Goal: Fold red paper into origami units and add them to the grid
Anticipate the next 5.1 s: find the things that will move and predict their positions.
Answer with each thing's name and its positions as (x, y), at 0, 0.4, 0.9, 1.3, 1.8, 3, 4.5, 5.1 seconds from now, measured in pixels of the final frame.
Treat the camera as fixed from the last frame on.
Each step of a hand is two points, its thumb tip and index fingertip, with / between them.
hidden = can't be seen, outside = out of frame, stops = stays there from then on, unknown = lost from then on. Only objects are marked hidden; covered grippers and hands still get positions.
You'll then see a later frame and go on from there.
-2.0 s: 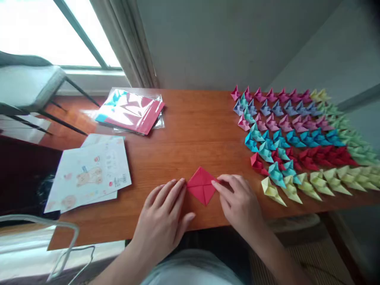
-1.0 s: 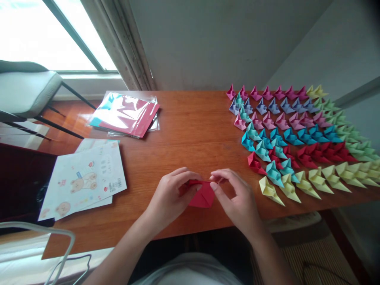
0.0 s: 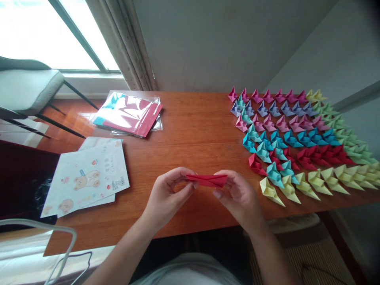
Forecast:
folded red origami paper: (207, 180) (202, 188) (203, 187) (203, 181) stops
left hand: (198, 183)/(198, 180) (192, 188)/(199, 186) (193, 195)/(199, 190) (195, 182)/(199, 177) (196, 177)/(198, 177) (208, 207)/(208, 186) (224, 238)/(210, 187) (192, 221)/(185, 185)
right hand: (216, 189)/(216, 179) (217, 189)/(205, 188) (215, 195)/(208, 192) (212, 183)/(211, 190) (212, 179)/(212, 183) (205, 169)/(204, 172) (223, 200)/(212, 186) (220, 196)/(212, 188)

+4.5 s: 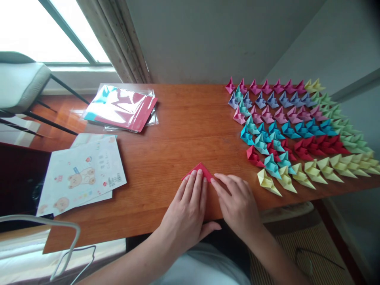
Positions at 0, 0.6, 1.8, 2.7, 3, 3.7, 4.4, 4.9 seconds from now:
left hand: (222, 229)/(208, 181) (191, 214)/(183, 180) (197, 179)/(200, 166) (193, 177)/(198, 164) (203, 183)/(204, 165) (201, 176)/(202, 161) (193, 181)/(202, 163) (200, 176)/(202, 165)
right hand: (221, 193)/(209, 180) (218, 189)/(209, 181) (213, 175)/(208, 171) (211, 174)/(210, 179) (206, 174)/(204, 176) (205, 180)/(199, 169) (209, 178)/(200, 169) (215, 181)/(203, 171)

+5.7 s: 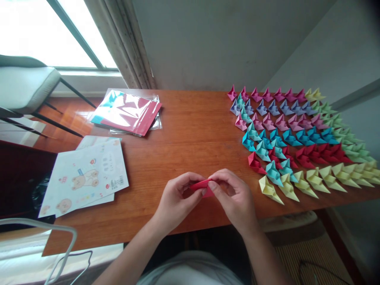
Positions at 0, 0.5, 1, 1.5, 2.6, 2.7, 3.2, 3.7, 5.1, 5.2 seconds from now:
folded red origami paper: (204, 187) (207, 188) (208, 187) (209, 193) (207, 178) (205, 177) (205, 177) (204, 178) (202, 184) (201, 183)
left hand: (206, 191)/(205, 184) (209, 190)/(210, 191) (205, 187)/(205, 187) (208, 191)/(208, 194) (205, 184)/(205, 179) (204, 182)/(204, 178) (208, 184)/(204, 185) (208, 186)/(203, 187) (194, 181)/(196, 176) (196, 182)/(198, 174)
right hand: (210, 182)/(209, 183) (210, 187)/(208, 183) (217, 182)/(213, 182) (210, 181)/(208, 185) (228, 166)/(217, 168) (217, 174)/(210, 179) (215, 177)/(211, 179) (211, 174)/(209, 175) (206, 178)/(208, 182) (206, 177)/(207, 179)

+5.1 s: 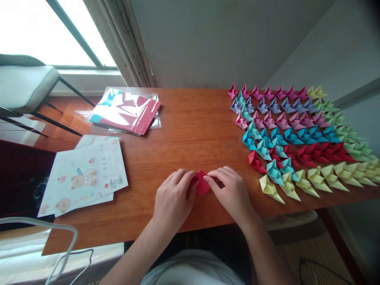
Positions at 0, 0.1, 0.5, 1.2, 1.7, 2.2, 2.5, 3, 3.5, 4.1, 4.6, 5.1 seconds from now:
left hand: (194, 181)/(196, 176) (196, 181)/(198, 174) (199, 186)/(206, 184) (204, 193)/(209, 181) (200, 190)/(206, 180) (199, 191)/(204, 187) (197, 192)/(204, 188) (194, 182)/(199, 182) (191, 182)/(191, 182) (185, 179)/(186, 182) (194, 181)/(197, 182) (200, 180)/(201, 183)
right hand: (206, 177)/(208, 181) (206, 176)/(207, 178) (207, 194)/(204, 184) (206, 195)/(205, 185) (206, 195)/(204, 185) (205, 194)/(205, 185) (208, 191)/(205, 187) (211, 183)/(205, 182) (209, 180)/(206, 181) (209, 180)/(205, 181) (210, 180)/(205, 181) (213, 184)/(210, 186)

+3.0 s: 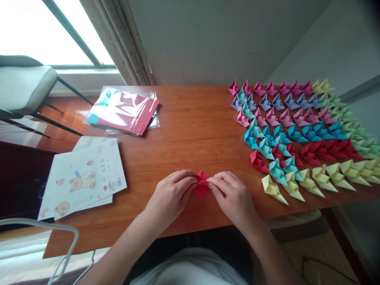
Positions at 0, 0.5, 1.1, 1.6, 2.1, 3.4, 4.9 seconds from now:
left hand: (194, 183)/(199, 183) (191, 183)/(191, 183) (184, 180)/(185, 183) (194, 182)/(197, 183) (200, 181)/(201, 183) (196, 178)/(199, 178) (201, 192)/(208, 178)
right hand: (211, 184)/(206, 182) (210, 181)/(207, 182) (210, 181)/(206, 182) (210, 180)/(205, 181) (214, 184)/(211, 187) (207, 178)/(207, 180) (201, 170)/(209, 175)

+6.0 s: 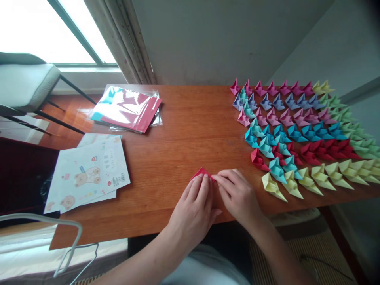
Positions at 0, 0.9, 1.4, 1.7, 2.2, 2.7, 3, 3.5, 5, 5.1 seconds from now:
folded red origami paper: (202, 176) (202, 181) (203, 180) (209, 193) (204, 181) (203, 183) (202, 185) (201, 179) stops
left hand: (218, 210)/(211, 182) (193, 203)/(193, 182) (193, 199)/(196, 181) (203, 193)/(207, 193) (197, 184)/(200, 181) (197, 188)/(201, 184) (195, 194)/(200, 186) (195, 187)/(198, 186) (194, 181)/(198, 174) (194, 182)/(199, 178)
right hand: (221, 182)/(209, 177) (220, 187)/(211, 180) (212, 179)/(210, 178) (210, 188)/(204, 178) (211, 185)/(207, 187) (214, 184)/(206, 183) (212, 190)/(206, 188) (209, 185)/(205, 187) (203, 180)/(204, 181) (204, 181)/(204, 182)

